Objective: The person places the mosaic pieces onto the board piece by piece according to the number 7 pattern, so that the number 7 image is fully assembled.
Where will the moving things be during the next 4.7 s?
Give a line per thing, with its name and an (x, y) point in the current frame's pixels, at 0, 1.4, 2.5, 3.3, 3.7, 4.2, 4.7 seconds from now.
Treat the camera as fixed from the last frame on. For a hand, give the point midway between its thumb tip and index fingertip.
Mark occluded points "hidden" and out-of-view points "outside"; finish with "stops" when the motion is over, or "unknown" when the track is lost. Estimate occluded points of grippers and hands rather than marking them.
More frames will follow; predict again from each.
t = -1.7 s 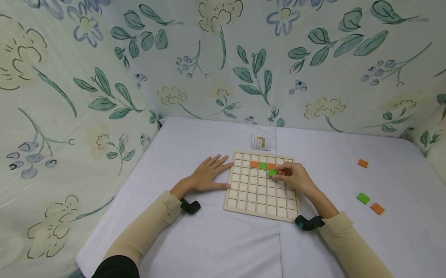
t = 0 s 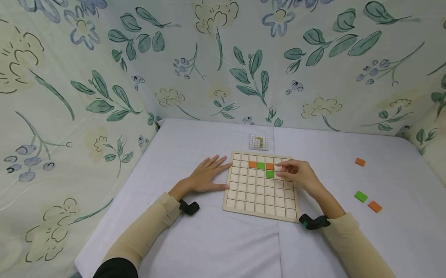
orange square mosaic tile: (375, 206) (375, 206) (375, 206) (375, 206) (376, 207) (381, 201) (371, 192)
right hand: (281, 170) (359, 184) (386, 205) (386, 209) (387, 209) (393, 206) (380, 195)

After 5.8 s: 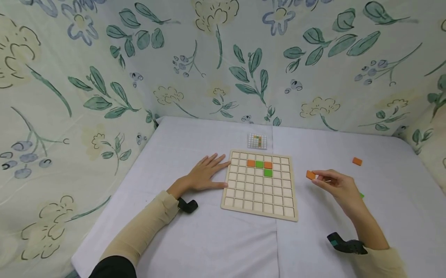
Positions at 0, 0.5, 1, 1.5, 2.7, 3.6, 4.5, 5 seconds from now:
orange square mosaic tile: (311, 175) (291, 172) (275, 176) (270, 179) stops
right hand: (317, 178) (297, 174) (282, 178) (276, 180) (275, 182) (321, 177) (367, 192) (367, 197)

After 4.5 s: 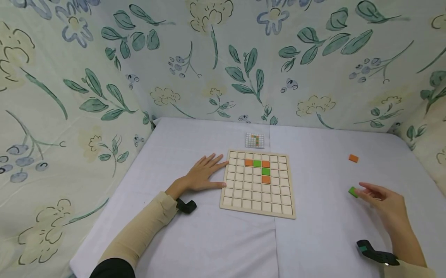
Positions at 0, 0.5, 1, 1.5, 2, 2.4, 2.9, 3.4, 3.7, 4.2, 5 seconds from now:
green square mosaic tile: (353, 192) (355, 191) (354, 192) (354, 192) (350, 184) (337, 179) (314, 176) (289, 175) (278, 177) (270, 183) (266, 187)
right hand: (363, 189) (363, 193) (363, 195) (363, 195) (357, 187) (345, 181) (321, 177) (294, 178) (283, 180) (275, 184) (271, 189)

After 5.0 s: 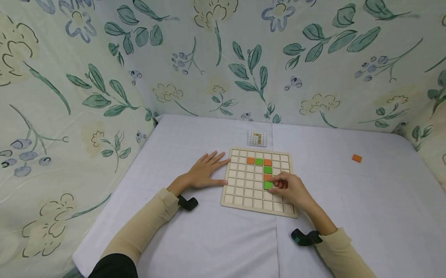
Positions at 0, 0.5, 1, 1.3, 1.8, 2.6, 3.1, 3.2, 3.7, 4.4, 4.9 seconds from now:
right hand: (273, 188) (273, 188) (279, 182) (292, 174) (322, 167) (355, 161) (364, 160) stops

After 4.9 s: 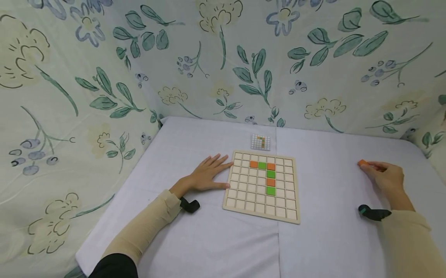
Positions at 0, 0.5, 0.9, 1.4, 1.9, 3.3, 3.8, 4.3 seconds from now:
orange square mosaic tile: (362, 163) (363, 162) (359, 164) (342, 168) (318, 174) (272, 197) (270, 198) hidden
right hand: (371, 165) (369, 165) (365, 167) (351, 171) (326, 177) (278, 199) (277, 201) unknown

